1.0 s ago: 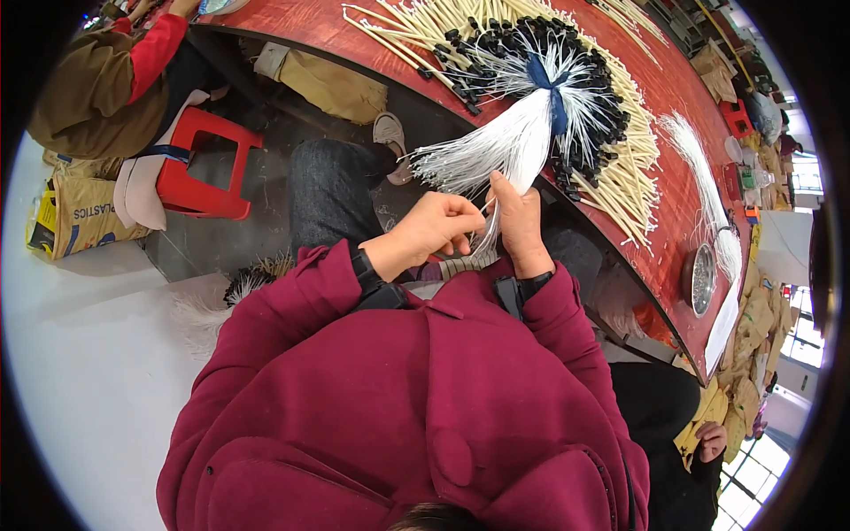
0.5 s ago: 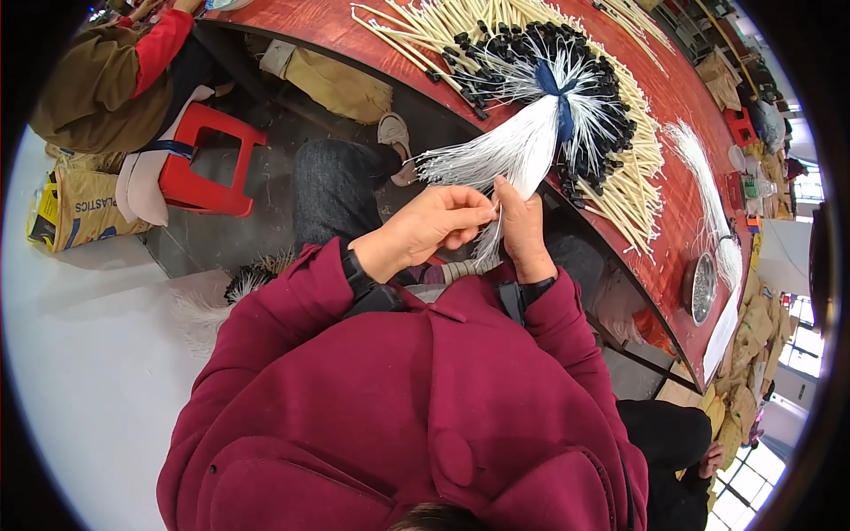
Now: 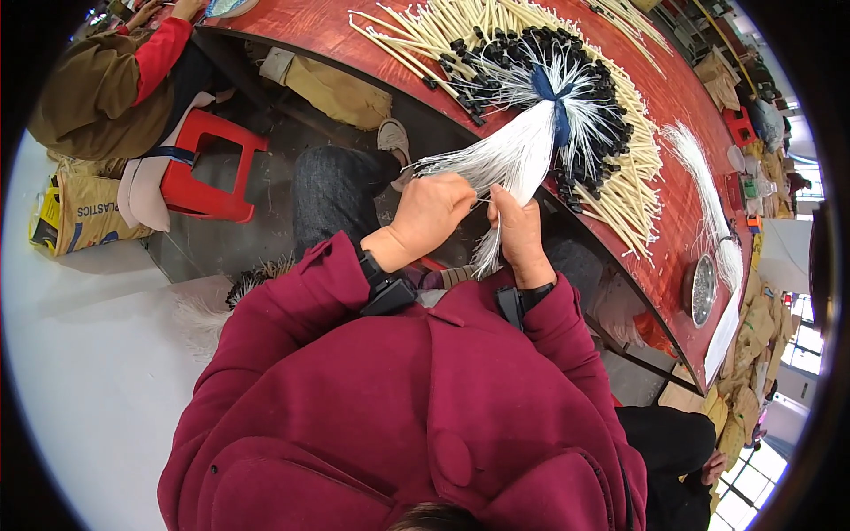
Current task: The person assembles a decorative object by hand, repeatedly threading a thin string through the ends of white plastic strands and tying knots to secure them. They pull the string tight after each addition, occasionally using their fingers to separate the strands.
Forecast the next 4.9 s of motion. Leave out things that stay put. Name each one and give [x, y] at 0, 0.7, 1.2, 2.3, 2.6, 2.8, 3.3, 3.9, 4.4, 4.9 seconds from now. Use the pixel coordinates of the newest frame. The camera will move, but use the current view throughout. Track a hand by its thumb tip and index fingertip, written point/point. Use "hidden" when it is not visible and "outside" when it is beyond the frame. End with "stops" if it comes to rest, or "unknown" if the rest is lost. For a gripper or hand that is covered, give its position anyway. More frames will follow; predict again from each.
thin white string: hidden hidden hidden hidden hidden hidden [492, 228] [479, 219] [490, 190] [479, 204]
left hand: [472, 198]/[472, 192] [474, 205]/[472, 207] [466, 190]/[464, 193] [453, 194]/[452, 208] [456, 212]/[449, 222] [449, 200]/[446, 211] [486, 229]/[480, 233] [465, 229]/[463, 238] [490, 170]/[491, 179] [461, 214]/[454, 216]

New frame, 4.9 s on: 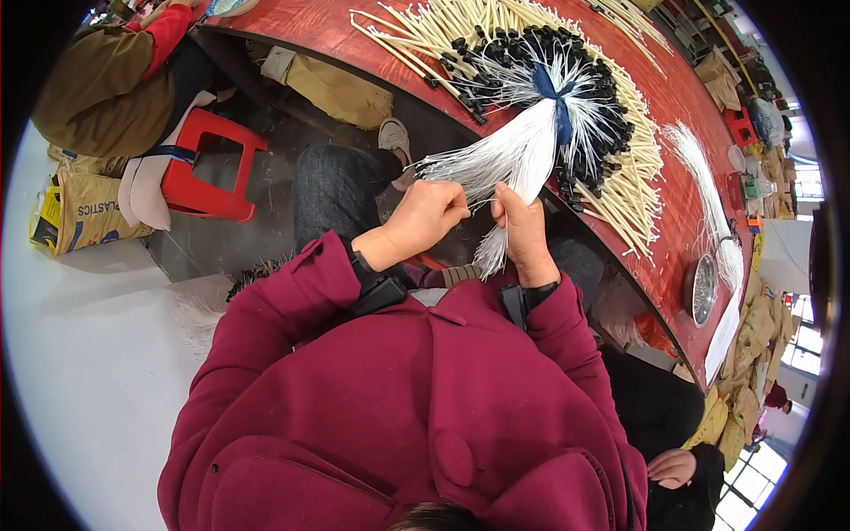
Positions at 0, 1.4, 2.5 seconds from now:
left hand: [464, 212]/[457, 215] [469, 203]/[466, 207] [445, 193]/[446, 205]
right hand: [501, 184]/[501, 202] [502, 188]/[501, 204] [505, 188]/[514, 214]

